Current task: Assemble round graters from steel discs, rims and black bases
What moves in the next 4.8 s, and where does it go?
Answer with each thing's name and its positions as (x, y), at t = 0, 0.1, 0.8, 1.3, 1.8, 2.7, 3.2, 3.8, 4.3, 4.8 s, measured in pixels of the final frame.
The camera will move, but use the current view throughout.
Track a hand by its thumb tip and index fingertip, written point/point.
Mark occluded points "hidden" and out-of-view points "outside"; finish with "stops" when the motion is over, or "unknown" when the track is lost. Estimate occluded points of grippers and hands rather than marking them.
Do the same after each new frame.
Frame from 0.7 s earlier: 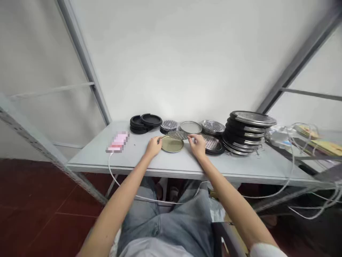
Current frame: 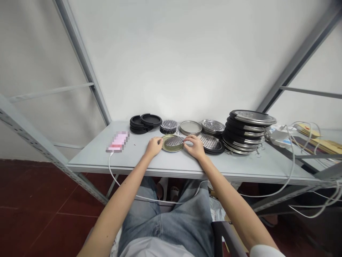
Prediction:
right hand: (184, 143)/(183, 142) (184, 144)/(182, 144) (183, 146)/(180, 146) (184, 145)/(181, 144) (184, 139)/(182, 139) (186, 140)/(186, 140) (182, 144)/(181, 144) (180, 147)/(180, 148) stops

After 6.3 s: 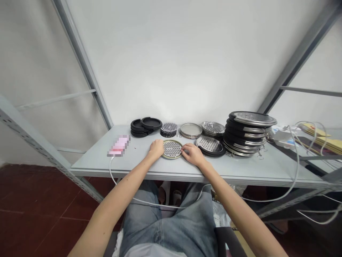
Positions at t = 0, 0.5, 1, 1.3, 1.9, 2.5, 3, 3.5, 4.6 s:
left hand: (160, 147)/(162, 145) (160, 146)/(162, 145) (160, 147)/(162, 145) (163, 146)/(162, 143) (159, 143)/(162, 142) (161, 147)/(164, 144) (160, 147)/(163, 142) (159, 146)/(164, 144) (171, 153)/(169, 143)

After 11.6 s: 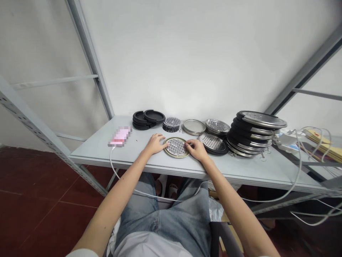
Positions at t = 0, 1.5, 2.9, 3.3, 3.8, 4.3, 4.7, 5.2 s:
left hand: (169, 144)/(166, 139) (171, 149)/(168, 144) (171, 148)/(168, 144) (171, 149)/(168, 145) (171, 150)/(168, 147) (171, 146)/(168, 142) (171, 145)/(169, 143) (167, 139)/(166, 142)
right hand: (187, 144)/(184, 145) (185, 145)/(184, 146) (186, 145)/(184, 146) (185, 145)/(184, 146) (186, 144)/(185, 146) (189, 141)/(186, 141) (186, 143)/(184, 143) (179, 156)/(181, 137)

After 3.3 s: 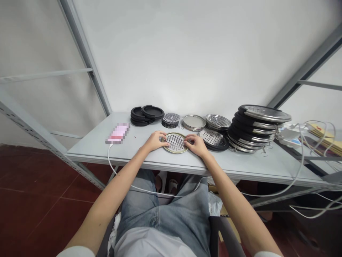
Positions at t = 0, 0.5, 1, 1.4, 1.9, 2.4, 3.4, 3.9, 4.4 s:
left hand: (170, 145)/(167, 141) (170, 146)/(167, 143) (170, 142)/(167, 138) (170, 141)/(168, 140) (166, 135)/(165, 138) stops
right hand: (184, 141)/(184, 142) (185, 140)/(184, 142) (188, 136)/(185, 137) (186, 138)/(184, 139) (178, 152)/(181, 133) stops

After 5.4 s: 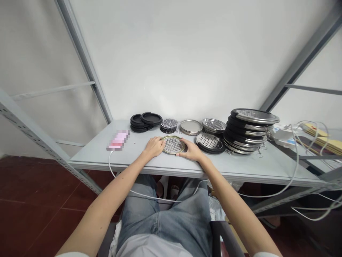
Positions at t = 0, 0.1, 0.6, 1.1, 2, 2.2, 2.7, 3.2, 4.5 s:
left hand: (165, 141)/(164, 143) (165, 141)/(164, 144) (166, 142)/(166, 141) (169, 146)/(166, 138) (170, 150)/(166, 139) (169, 149)/(165, 141) (167, 145)/(166, 141) stops
right hand: (176, 155)/(178, 139) (176, 155)/(178, 139) (175, 154)/(178, 138) (176, 152)/(179, 136) (183, 143)/(181, 140) (192, 138)/(189, 137) (201, 132)/(205, 128) (208, 129)/(208, 129) (209, 129)/(205, 126)

